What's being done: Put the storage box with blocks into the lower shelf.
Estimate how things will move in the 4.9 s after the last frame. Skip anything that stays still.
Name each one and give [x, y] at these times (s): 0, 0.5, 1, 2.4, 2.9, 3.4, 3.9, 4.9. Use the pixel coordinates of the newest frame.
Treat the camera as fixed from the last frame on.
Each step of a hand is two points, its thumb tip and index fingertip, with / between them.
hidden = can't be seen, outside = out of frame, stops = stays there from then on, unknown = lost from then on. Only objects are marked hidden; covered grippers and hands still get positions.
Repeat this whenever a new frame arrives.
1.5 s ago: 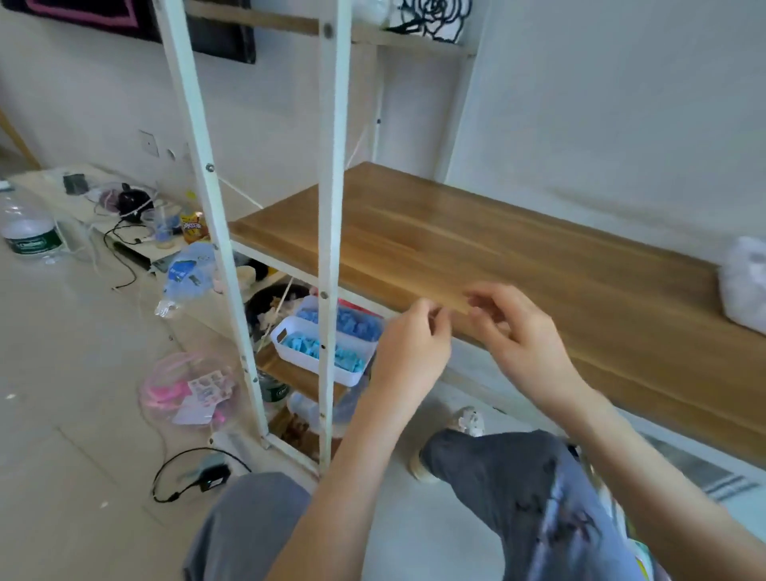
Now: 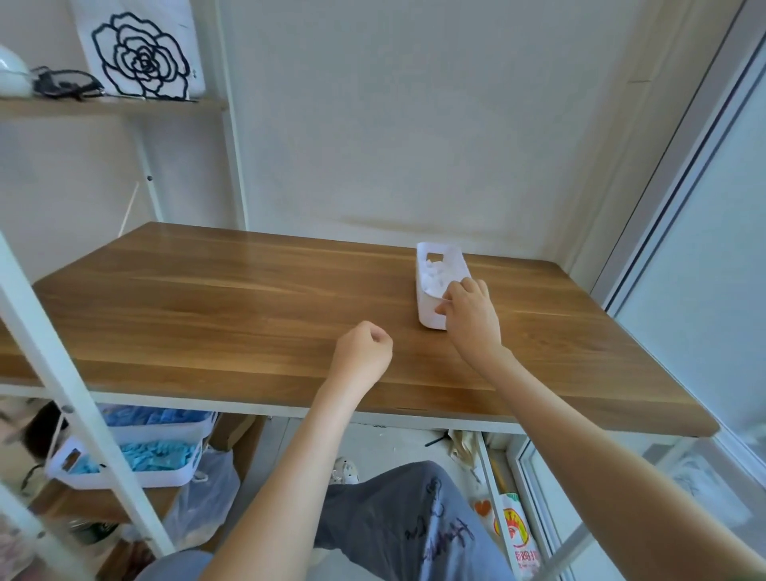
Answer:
white storage box with white blocks: [439, 283] [364, 291] [305, 366] outside outside [4, 539] outside outside
left hand: [380, 332]/[389, 334] [334, 300]/[335, 320] [297, 353]/[284, 336] outside outside [68, 537]/[12, 578] [20, 542]/[1, 559] [84, 568]/outside
right hand: [447, 298]/[446, 296] [401, 323]/[404, 334] [367, 348]/[354, 321] [55, 526]/[45, 515] [50, 571]/[34, 549] [119, 478]/[117, 491] [140, 457]/[144, 467] [114, 525]/[112, 525]

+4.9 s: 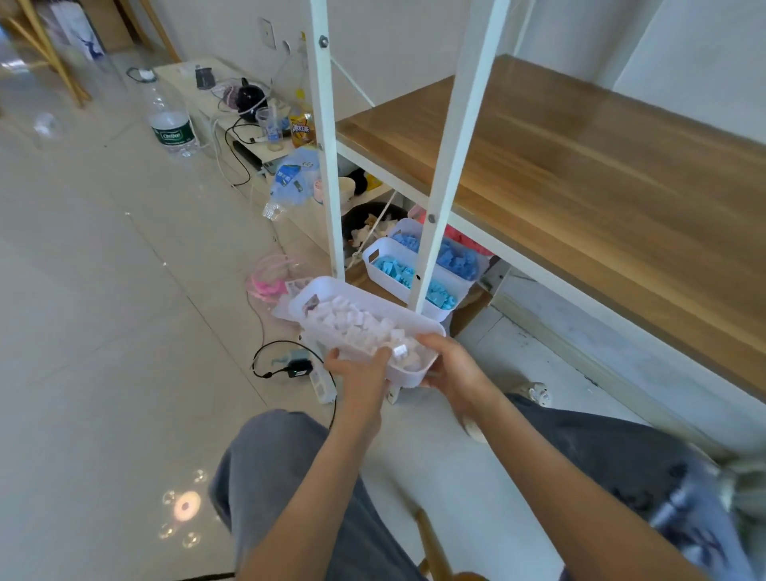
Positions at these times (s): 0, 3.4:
white storage box with white blocks: [365, 331] [406, 258]
left hand: [393, 346]/[341, 342] [422, 280]/[429, 273]
right hand: [418, 330]/[414, 328] [451, 277]/[453, 288]

